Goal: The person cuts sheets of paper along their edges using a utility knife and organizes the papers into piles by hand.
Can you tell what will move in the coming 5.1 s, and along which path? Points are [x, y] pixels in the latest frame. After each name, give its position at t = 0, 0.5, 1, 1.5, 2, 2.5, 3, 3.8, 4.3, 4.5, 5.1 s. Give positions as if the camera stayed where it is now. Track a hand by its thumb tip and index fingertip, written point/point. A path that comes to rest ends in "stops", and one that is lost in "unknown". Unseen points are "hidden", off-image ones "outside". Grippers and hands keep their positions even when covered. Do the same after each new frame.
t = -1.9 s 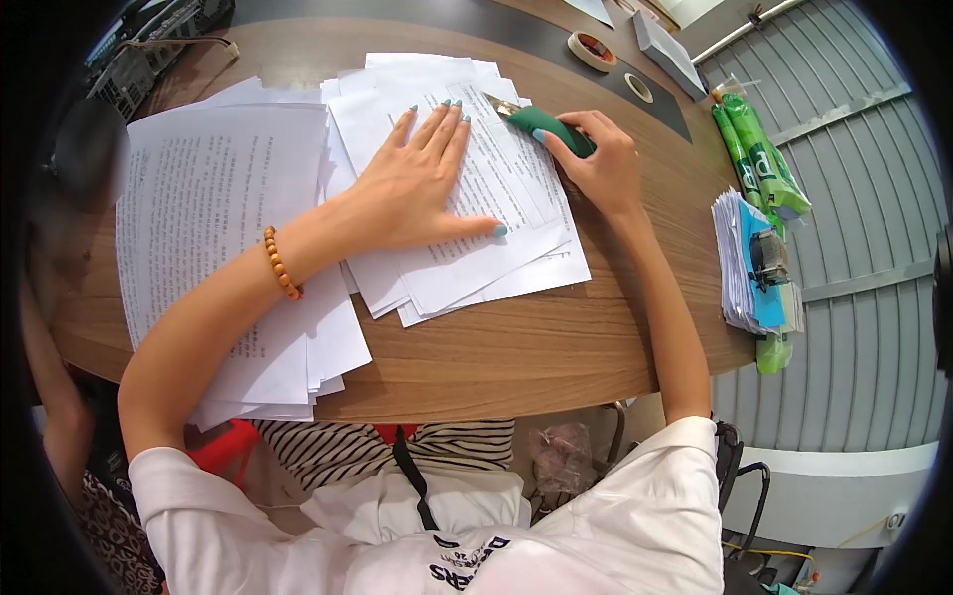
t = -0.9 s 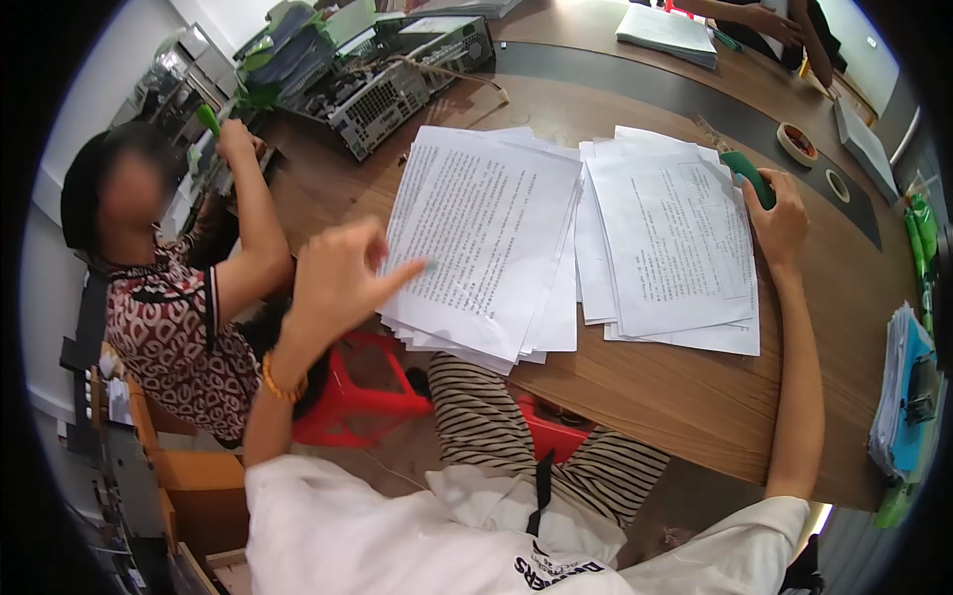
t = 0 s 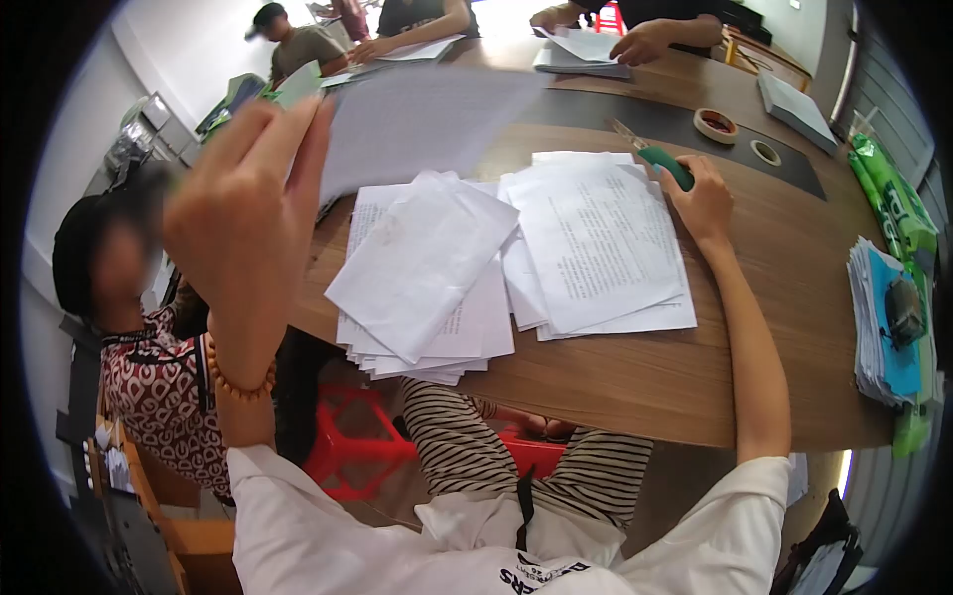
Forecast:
green-handled utility knife: [655, 156] [771, 207] [715, 416] [710, 391] [717, 381] [704, 365] [705, 349] [694, 292] [697, 284] [692, 275] [670, 218]
printed paper sheet: [417, 126] [603, 280] stops
left hand: [322, 117]/[306, 121] [684, 273]/[623, 245] [618, 295]/[615, 223] [623, 306]/[613, 225] [620, 305]/[611, 221] [624, 319]/[607, 223] unknown
right hand: [665, 170]/[678, 165] [782, 232]/[791, 224] [718, 446]/[745, 423] [714, 419]/[740, 398] [721, 405]/[743, 390] [709, 390]/[730, 373] [713, 373]/[733, 358] [703, 312]/[719, 297] [707, 302]/[723, 288] [703, 295]/[718, 279] [678, 232]/[696, 221]

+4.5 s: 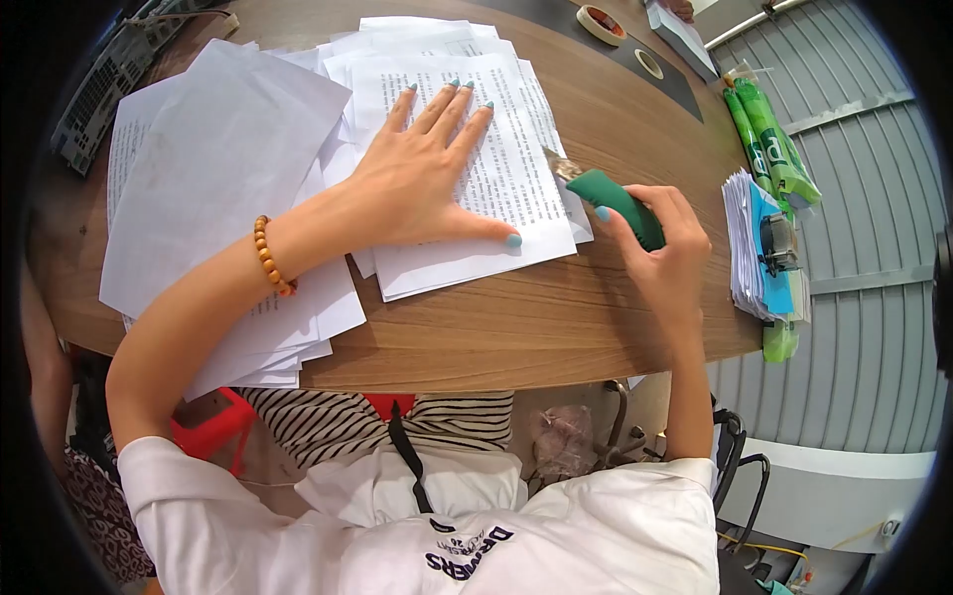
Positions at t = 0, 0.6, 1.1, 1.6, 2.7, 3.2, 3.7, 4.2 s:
green-handled utility knife: [596, 187] [562, 112] [598, 85] [620, 70] [640, 332] [634, 318] [625, 285] [634, 255]
creased paper sheet: [223, 167] [223, 167] [223, 167] [196, 195] [468, 171] [463, 157] stops
right hand: [610, 213]/[629, 197] [572, 131]/[595, 122] [611, 104]/[625, 99] [639, 93]/[652, 90] [648, 358]/[676, 339] [643, 345]/[670, 327] [635, 315]/[661, 297] [641, 280]/[663, 264]

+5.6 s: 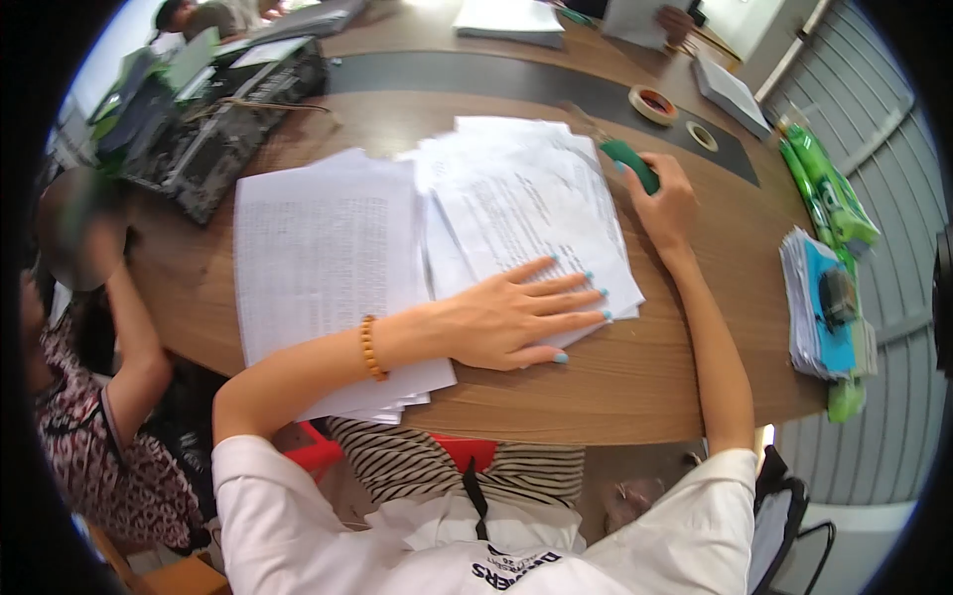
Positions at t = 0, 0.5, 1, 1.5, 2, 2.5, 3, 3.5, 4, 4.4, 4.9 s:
green-handled utility knife: [618, 152] [608, 156] [607, 160] [610, 158] [693, 190] [656, 393] [652, 389] [653, 387] [643, 369] [647, 348] [630, 292]
printed paper sheet: [331, 275] [331, 275] [314, 267] [317, 91] [517, 234] [510, 246] stops
left hand: [560, 352]/[597, 313] [282, 308]/[232, 318] [230, 331]/[223, 336] [165, 143]/[173, 85] [628, 295]/[556, 281] [537, 321]/[541, 231] unknown
right hand: [628, 169]/[642, 160] [625, 172]/[640, 163] [622, 176]/[637, 166] [620, 175]/[636, 167] [706, 214]/[719, 205] [664, 419]/[691, 397] [660, 415]/[687, 392] [663, 412]/[685, 390] [653, 393]/[675, 373] [658, 371]/[679, 355] [642, 315]/[661, 300]

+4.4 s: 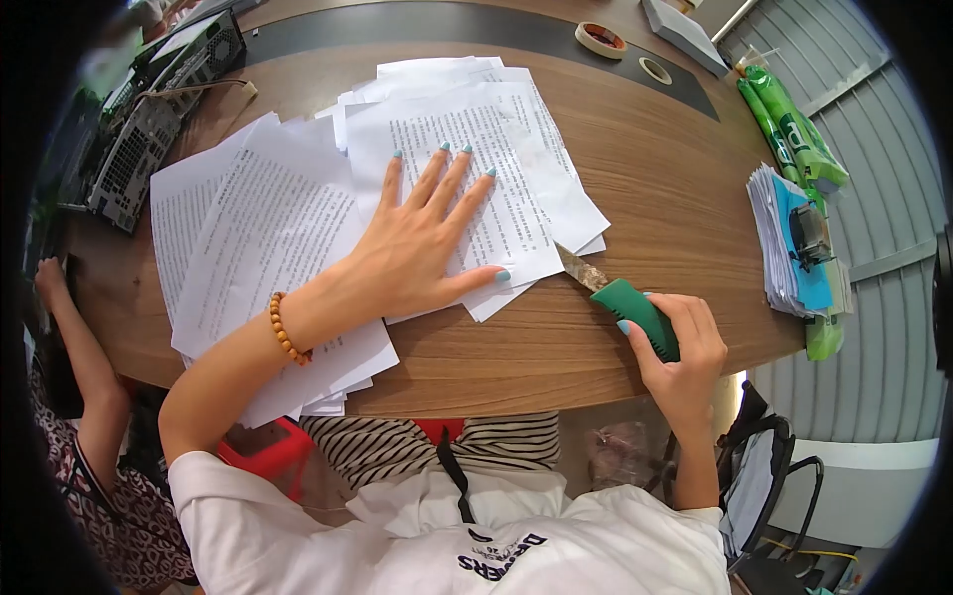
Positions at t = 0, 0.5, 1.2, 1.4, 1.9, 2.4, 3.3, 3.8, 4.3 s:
green-handled utility knife: [616, 296] [591, 235] [545, 103] [557, 86] [561, 95] [557, 98] [561, 100] [561, 99] [623, 142]
printed paper sheet: [268, 245] [268, 245] [268, 245] [268, 245] [268, 245] [212, 246] [454, 181] [442, 175] [438, 188]
right hand: [632, 320]/[654, 301] [607, 259]/[628, 241] [559, 121]/[579, 113] [569, 101]/[589, 95] [573, 112]/[590, 104] [571, 116]/[590, 106] [569, 118]/[591, 110] [572, 119]/[592, 115] [641, 175]/[658, 150]

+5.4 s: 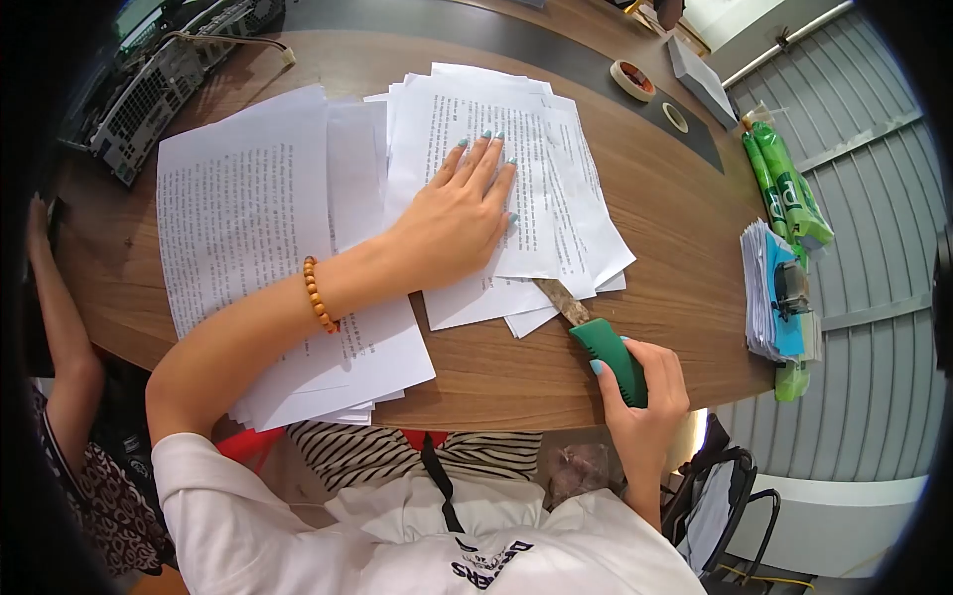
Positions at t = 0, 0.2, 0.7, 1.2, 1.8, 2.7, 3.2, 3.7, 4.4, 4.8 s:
green-handled utility knife: [596, 336] [600, 337] [598, 305] [600, 247] [585, 222] [580, 148] [611, 118] [599, 120] [611, 122] [642, 131]
printed paper sheet: [246, 223] [246, 223] [246, 223] [246, 223] [246, 223] [246, 223] [246, 223] [212, 288] [525, 183] [504, 175]
right hand: [604, 366]/[629, 346] [610, 365]/[634, 345] [611, 333]/[633, 315] [616, 272]/[635, 256] [598, 244]/[620, 231] [589, 166]/[609, 158] [617, 137]/[633, 133] [609, 136]/[625, 134] [616, 138]/[634, 139] [657, 153]/[669, 155]

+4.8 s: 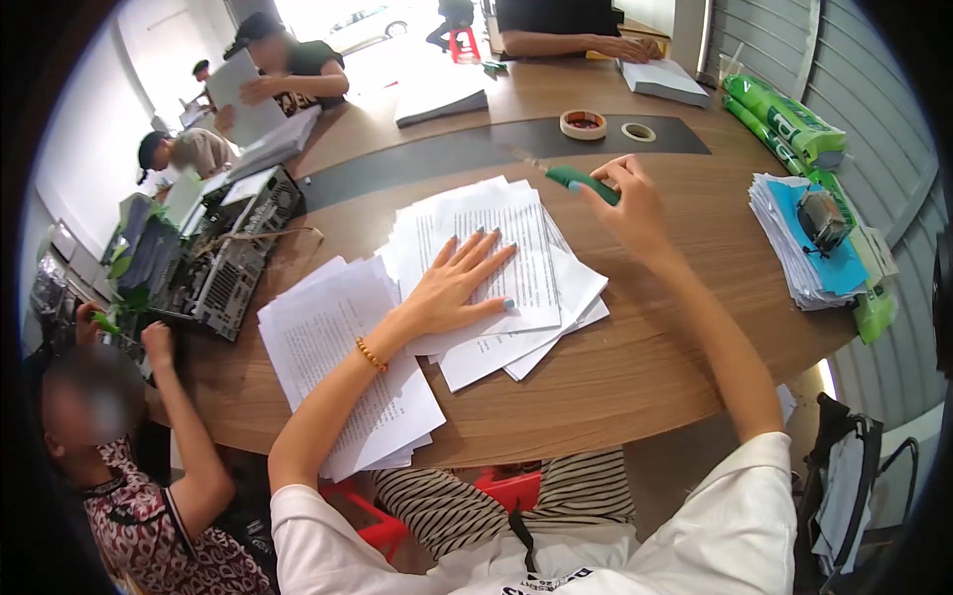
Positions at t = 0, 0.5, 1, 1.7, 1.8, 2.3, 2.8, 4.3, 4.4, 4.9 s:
green-handled utility knife: [566, 177] [611, 380] [618, 379] [609, 364] [603, 358] [595, 312] [573, 240] [617, 180] stops
printed paper sheet: [350, 364] [350, 364] [350, 364] [350, 364] [350, 364] [350, 364] [350, 364] [346, 370] [340, 372] [325, 366]
left hand: [508, 306]/[511, 246] [499, 285]/[504, 245] [499, 285]/[504, 244] [501, 290]/[504, 245] stops
right hand: [586, 187]/[603, 180] [624, 404]/[642, 377] [634, 401]/[648, 376] [622, 385]/[640, 361] [615, 380]/[633, 357] [607, 332]/[626, 312] [584, 252]/[602, 239] [630, 188]/[645, 184] stops

